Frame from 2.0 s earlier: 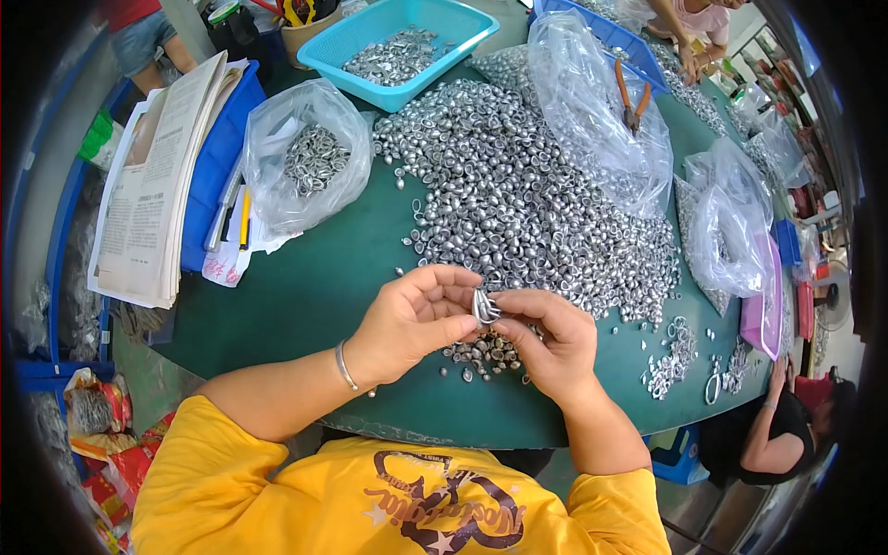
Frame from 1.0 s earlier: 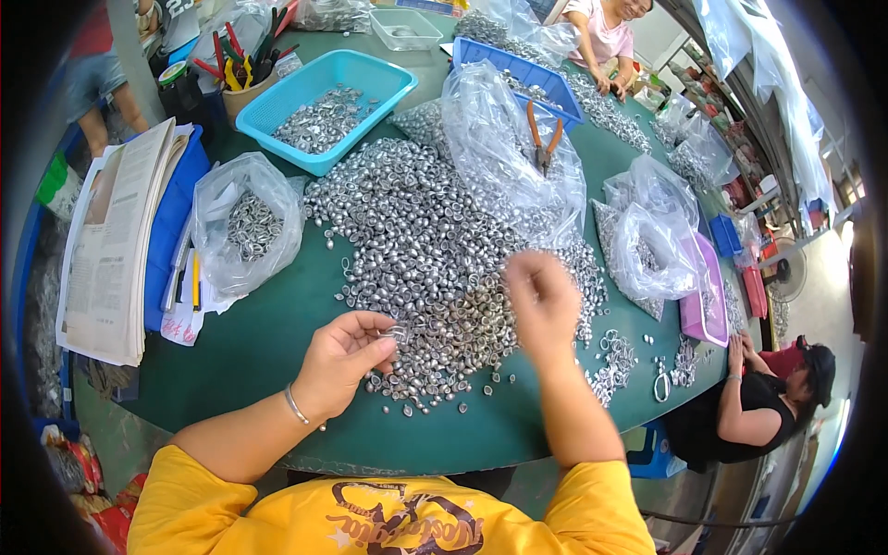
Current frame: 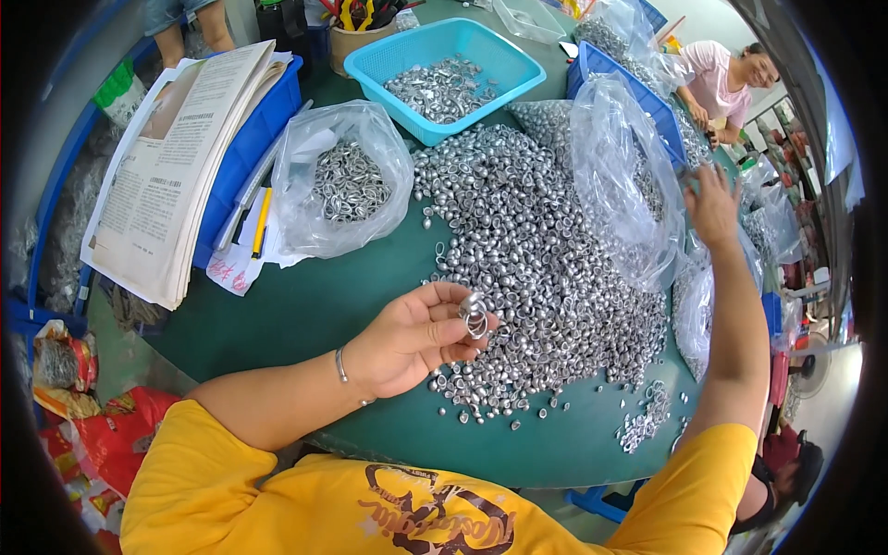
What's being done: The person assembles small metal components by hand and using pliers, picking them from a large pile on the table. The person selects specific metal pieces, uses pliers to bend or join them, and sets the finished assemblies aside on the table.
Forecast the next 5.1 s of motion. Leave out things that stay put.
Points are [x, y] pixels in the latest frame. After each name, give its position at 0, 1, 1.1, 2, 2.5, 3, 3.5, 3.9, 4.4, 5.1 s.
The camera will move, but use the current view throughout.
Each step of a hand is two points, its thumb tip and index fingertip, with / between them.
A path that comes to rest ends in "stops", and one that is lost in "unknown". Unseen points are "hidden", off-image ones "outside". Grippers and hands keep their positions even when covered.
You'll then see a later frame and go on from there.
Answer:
orange-handled pliers: [691, 183] [530, 365] [530, 366] [522, 375] [523, 385] [515, 387] [527, 394] [522, 383] [519, 367] [530, 359]
cluster of silver metal rings and caps: [475, 316] [466, 312] [468, 316] [470, 333] [479, 358] [486, 372] [501, 386] [499, 366] [485, 347] [494, 322]
left hand: [459, 322]/[472, 291] [458, 331]/[468, 291] [459, 333]/[470, 294] [466, 357]/[476, 312] [469, 368]/[486, 337] [473, 379]/[495, 346] [484, 391]/[507, 354] [482, 383]/[496, 337] [480, 366]/[491, 316] [473, 323]/[478, 309]
right hand: [694, 188]/[701, 167] [536, 387]/[541, 342] [533, 387]/[537, 343] [509, 382]/[523, 351] [508, 386]/[513, 358] [493, 411]/[550, 351] [526, 408]/[561, 368] [533, 396]/[555, 359] [534, 387]/[562, 347] [545, 401]/[574, 355]

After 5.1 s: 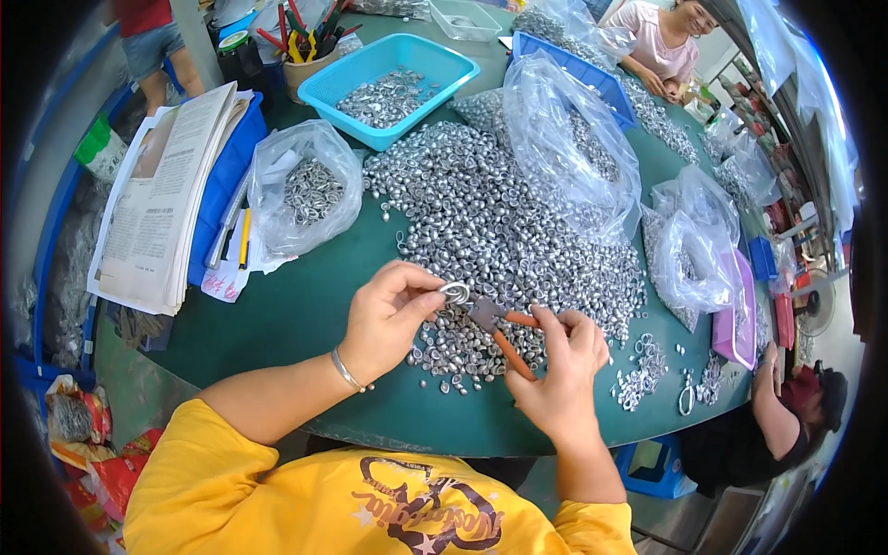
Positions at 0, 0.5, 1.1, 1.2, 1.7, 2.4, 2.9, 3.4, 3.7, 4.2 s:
orange-handled pliers: [493, 319] [517, 316] [564, 330] [571, 332] stops
cluster of silver metal rings and caps: [455, 293] [466, 279] [495, 308] [500, 322] [488, 311] [495, 340] [489, 325] [464, 357] [504, 331] [559, 291]
left hand: [437, 296]/[438, 283] [467, 280]/[469, 264] [481, 320]/[483, 306] [483, 334]/[486, 321] [473, 320]/[473, 308] [481, 335]/[488, 327] [472, 316]/[473, 309] [457, 297]/[459, 287] [464, 298]/[463, 285] [528, 247]/[546, 232]
right hand: [523, 365]/[539, 313] [549, 366]/[568, 316] [548, 333]/[553, 306] [519, 332]/[514, 303] [491, 340]/[502, 309] [499, 340]/[499, 337] [500, 333]/[505, 320] [480, 365]/[474, 354] [508, 329]/[501, 323] [593, 278]/[564, 263]

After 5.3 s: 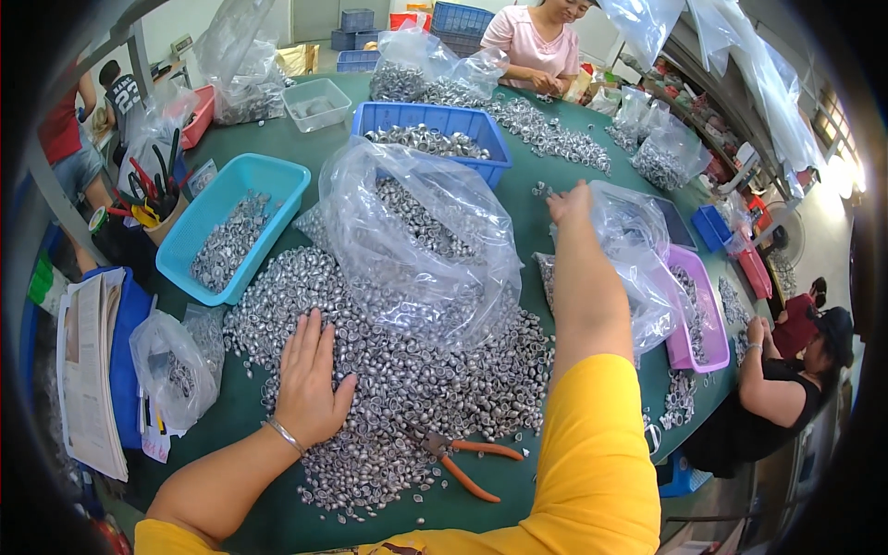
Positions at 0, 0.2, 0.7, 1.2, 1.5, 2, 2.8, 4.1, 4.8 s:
orange-handled pliers: [451, 451] [451, 451] [451, 451] [530, 412] [554, 267] [569, 199] [577, 236] [544, 243] [547, 224]
right hand: [576, 177]/[564, 179] [576, 180]/[568, 182] [469, 493]/[496, 438] [536, 434]/[534, 394] [573, 279]/[545, 274] [583, 235]/[562, 209] [567, 211]/[568, 216] [550, 255]/[559, 260] [545, 222]/[557, 226]

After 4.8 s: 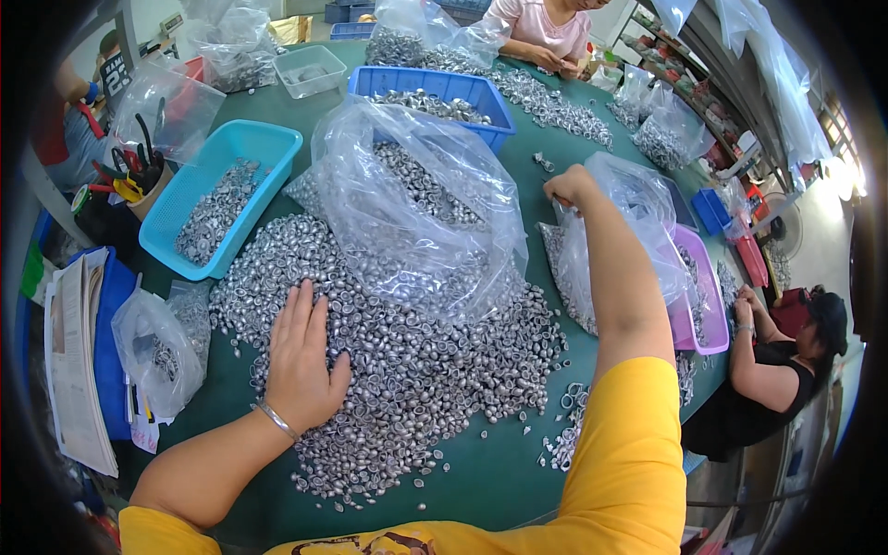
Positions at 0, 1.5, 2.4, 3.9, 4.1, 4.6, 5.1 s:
orange-handled pliers: [554, 196] [521, 161] [521, 161] hidden hidden hidden hidden
handful of small silver metal caps: hidden hidden hidden hidden [424, 497] [427, 515] [408, 514]
right hand: [551, 194]/[564, 198] [557, 180]/[554, 178] [556, 178]/[550, 175] [431, 498]/[432, 493] [428, 499]/[432, 497] [427, 522]/[443, 494] [412, 516]/[439, 497]

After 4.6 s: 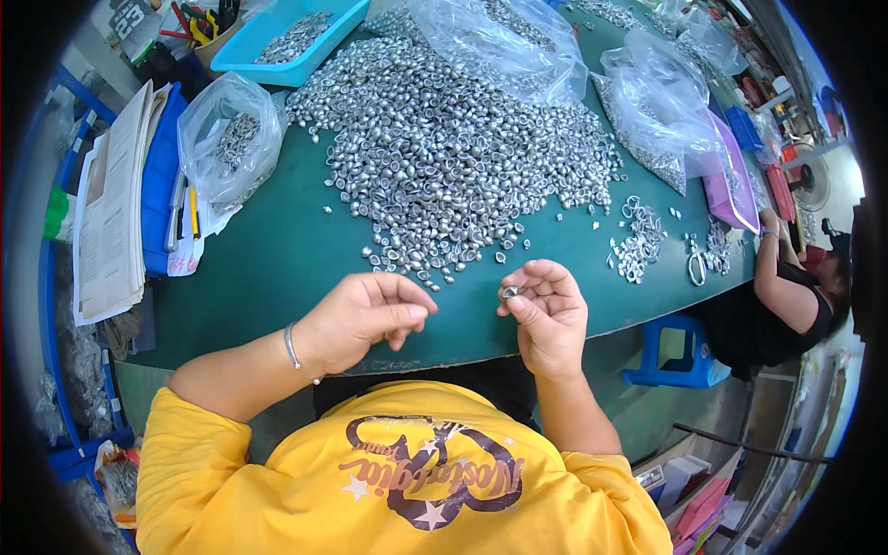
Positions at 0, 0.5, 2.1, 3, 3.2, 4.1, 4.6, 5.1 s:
handful of small silver metal caps: [509, 293] [487, 296] [440, 338] [429, 327] [432, 326] [427, 330] [408, 291] [417, 289]
left hand: [420, 315]/[429, 309] [443, 331]/[453, 327] [436, 321]/[465, 331] [436, 304]/[464, 323] [438, 306]/[464, 326] [438, 306]/[463, 320] [425, 293]/[436, 291] [413, 283]/[431, 280]
right hand: [509, 302]/[526, 264] [489, 304]/[523, 263] [483, 287]/[478, 274] [486, 289]/[478, 282] [481, 262]/[473, 249] [476, 270]/[474, 260] [446, 302]/[455, 293] [482, 245]/[484, 238]

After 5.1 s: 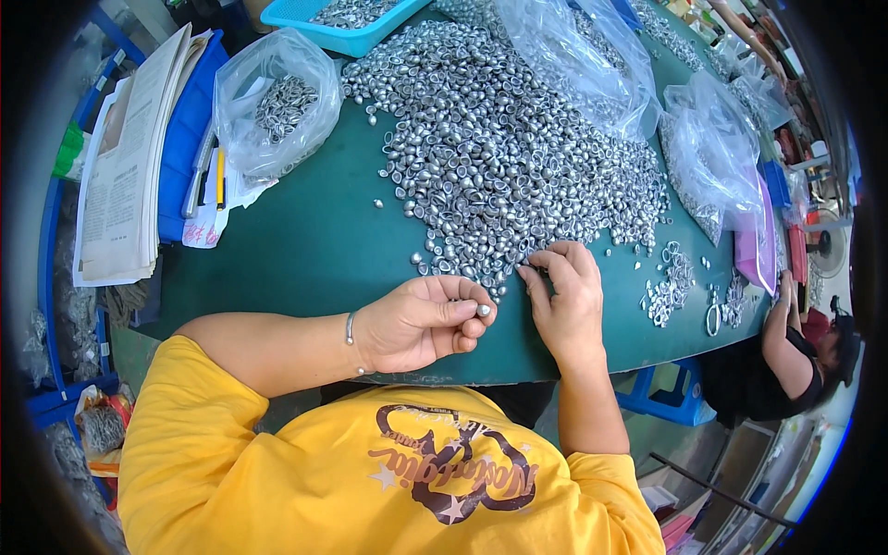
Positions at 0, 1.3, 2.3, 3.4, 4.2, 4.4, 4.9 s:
handful of small silver metal caps: [472, 308] [474, 246] [511, 286] hidden [442, 269] [438, 266] [427, 257]
small silver metal cap: hidden hidden hidden hidden [513, 294] [549, 288] [469, 270]
left hand: [469, 302]/[487, 301] [457, 234]/[474, 231] [506, 289]/[514, 287] [474, 297]/[475, 290] [458, 283]/[451, 273] [459, 303]/[459, 290] [455, 266]/[460, 261]
right hand: [534, 267]/[540, 262] [547, 269]/[555, 265] [519, 292]/[550, 264] [503, 284]/[502, 277] [526, 295]/[526, 286] [554, 274]/[544, 279] [480, 277]/[482, 270]

